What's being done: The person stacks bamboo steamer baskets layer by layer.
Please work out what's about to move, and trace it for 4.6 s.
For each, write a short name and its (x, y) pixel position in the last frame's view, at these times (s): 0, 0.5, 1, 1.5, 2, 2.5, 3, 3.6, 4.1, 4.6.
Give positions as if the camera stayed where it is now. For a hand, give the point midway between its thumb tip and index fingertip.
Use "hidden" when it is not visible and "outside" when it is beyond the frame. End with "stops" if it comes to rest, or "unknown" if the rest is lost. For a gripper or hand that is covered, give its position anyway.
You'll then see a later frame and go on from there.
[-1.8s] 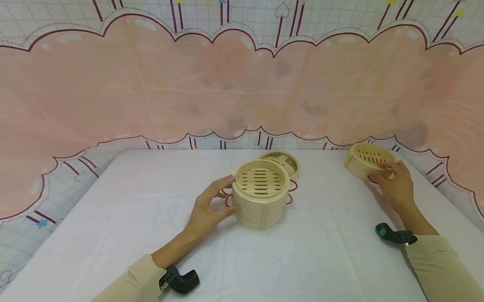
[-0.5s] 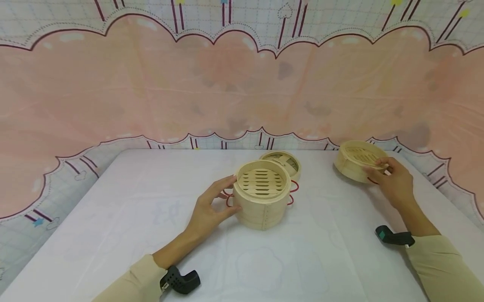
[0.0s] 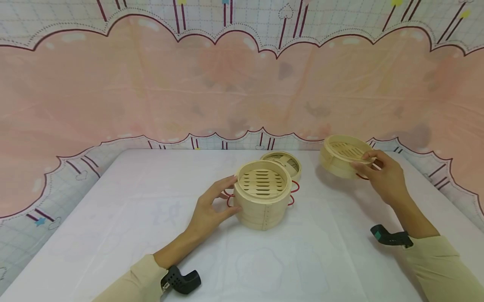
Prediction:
bamboo steamer basket with red handles: (346, 157) (339, 153) (327, 151) (318, 146) (304, 145) (296, 144) (285, 155) (278, 160) (272, 164) (268, 168)
right hand: (352, 162) (345, 160) (335, 157) (329, 152) (315, 151) (309, 149) (297, 161) (290, 165) (286, 168) (282, 172)

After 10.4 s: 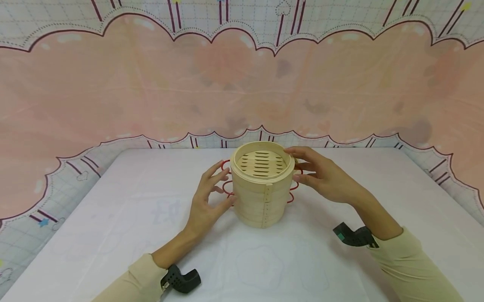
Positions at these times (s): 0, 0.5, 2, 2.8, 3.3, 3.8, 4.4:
right hand: (284, 165) (284, 165) (293, 158) (294, 163) (292, 172) (293, 176) (295, 179)

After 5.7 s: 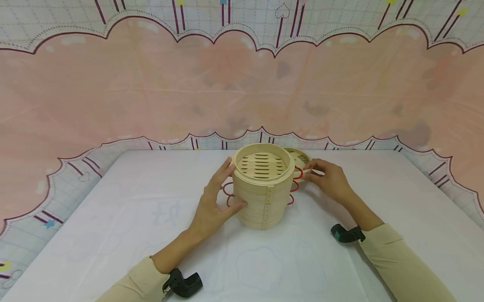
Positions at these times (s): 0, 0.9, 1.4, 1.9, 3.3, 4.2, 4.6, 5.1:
woven bamboo steamer lid: (299, 161) (300, 136) (295, 133) (285, 139) (258, 153) stops
right hand: (299, 173) (311, 145) (310, 144) (301, 151) (278, 163) (276, 163) stops

